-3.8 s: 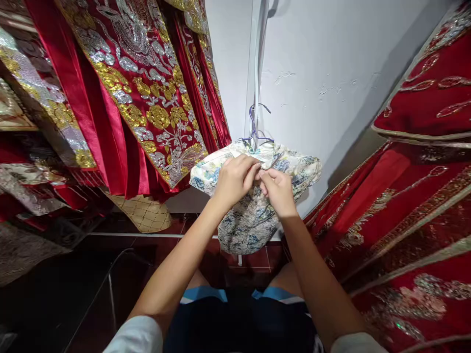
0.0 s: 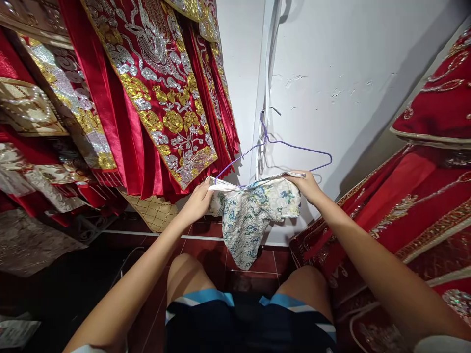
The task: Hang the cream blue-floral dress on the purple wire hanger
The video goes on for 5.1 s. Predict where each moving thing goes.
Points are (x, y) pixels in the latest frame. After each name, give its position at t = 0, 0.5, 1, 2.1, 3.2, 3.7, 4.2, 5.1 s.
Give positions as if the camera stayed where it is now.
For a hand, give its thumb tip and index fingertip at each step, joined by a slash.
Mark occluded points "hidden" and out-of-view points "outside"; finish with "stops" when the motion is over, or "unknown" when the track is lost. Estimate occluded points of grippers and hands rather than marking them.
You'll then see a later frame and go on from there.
cream blue-floral dress: (249, 213) (250, 221) (252, 220) (269, 199) (259, 225) (209, 275) (260, 217) (252, 212)
purple wire hanger: (268, 157) (269, 159) (267, 155) (269, 154) hidden hidden (283, 165) (268, 162)
left hand: (214, 190)/(216, 187) (228, 160)/(235, 147) (222, 156)/(226, 161) (215, 154)/(216, 157) unknown
right hand: (283, 177)/(286, 181) (274, 182)/(278, 190) (300, 184)/(322, 157) unknown

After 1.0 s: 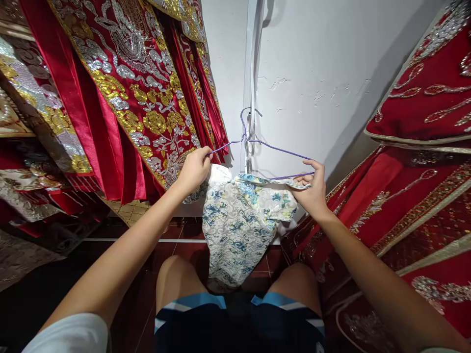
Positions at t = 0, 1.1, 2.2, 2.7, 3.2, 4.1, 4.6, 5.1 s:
cream blue-floral dress: (239, 222) (257, 200) (241, 228) (196, 281) (247, 218) (241, 213) (243, 212) (253, 201)
purple wire hanger: (252, 157) (254, 155) hidden hidden (267, 167) (253, 164) (257, 163) (257, 163)
left hand: (209, 157)/(212, 163) (202, 156)/(203, 159) unknown

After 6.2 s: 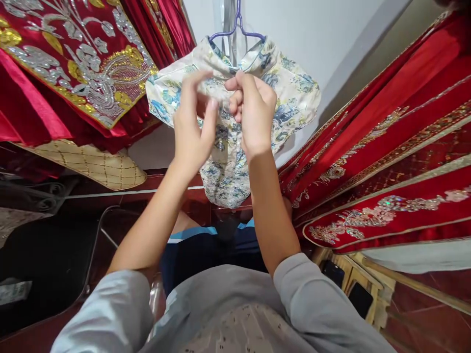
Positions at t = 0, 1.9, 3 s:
cream blue-floral dress: (230, 127) (236, 203) (219, 161)
left hand: (223, 103)/(219, 79) (243, 172)/(242, 174) (178, 156)/(155, 160)
right hand: (237, 74)/(227, 88) (230, 193)/(231, 190) (237, 91)/(238, 102)

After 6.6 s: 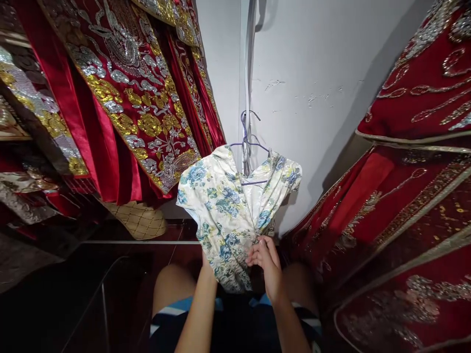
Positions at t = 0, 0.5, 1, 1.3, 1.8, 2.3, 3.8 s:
cream blue-floral dress: (234, 211) (234, 213) (241, 204) (243, 203) (241, 208) (239, 203) (237, 224)
right hand: (260, 238)/(255, 239) (249, 235)/(248, 249) (243, 196)/(241, 203) (249, 159)/(245, 163) (245, 169)/(244, 178) (248, 209)/(248, 217) (257, 179)/(254, 180)

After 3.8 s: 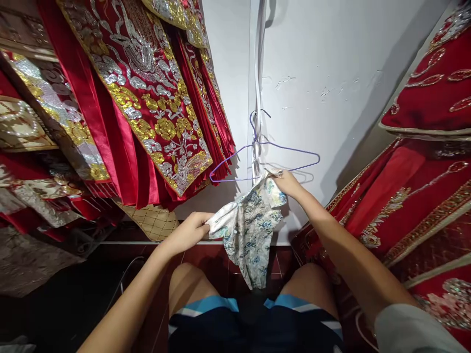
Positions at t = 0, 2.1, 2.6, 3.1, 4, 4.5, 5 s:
cream blue-floral dress: (252, 224) (263, 202) (192, 267) (250, 202) stops
purple wire hanger: (261, 160) (238, 158) (252, 154) (271, 147) (261, 156) stops
left hand: (209, 228)/(211, 231) (215, 177)/(216, 176) unknown
right hand: (269, 178)/(266, 179) (310, 143)/(286, 142) (277, 210)/(273, 225) (323, 159)/(318, 166) (262, 238)/(265, 253) (265, 160)/(274, 171) (273, 155)/(272, 161)

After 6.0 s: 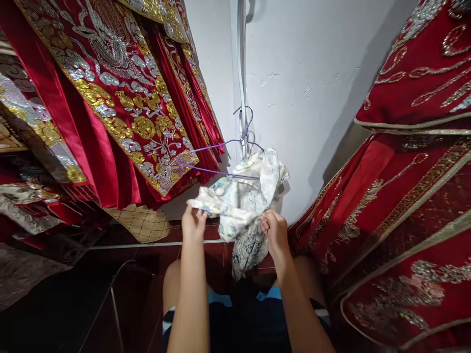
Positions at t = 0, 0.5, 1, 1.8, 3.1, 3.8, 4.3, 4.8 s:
cream blue-floral dress: (243, 206) (258, 261) (263, 235) (251, 208) (251, 210) hidden hidden (235, 209)
purple wire hanger: (235, 157) (235, 157) (235, 157) (259, 155) (247, 153) hidden hidden (246, 159)
left hand: (191, 196)/(198, 200) (263, 222)/(266, 225) (245, 268)/(245, 263) (207, 171)/(212, 169) (202, 160)/(203, 164) unknown
right hand: (263, 215)/(267, 225) (261, 232)/(256, 236) (267, 177)/(262, 175) (284, 172)/(295, 181) (315, 167)/(296, 166) (298, 295)/(297, 222) (275, 249)/(273, 221) (258, 235)/(257, 236)

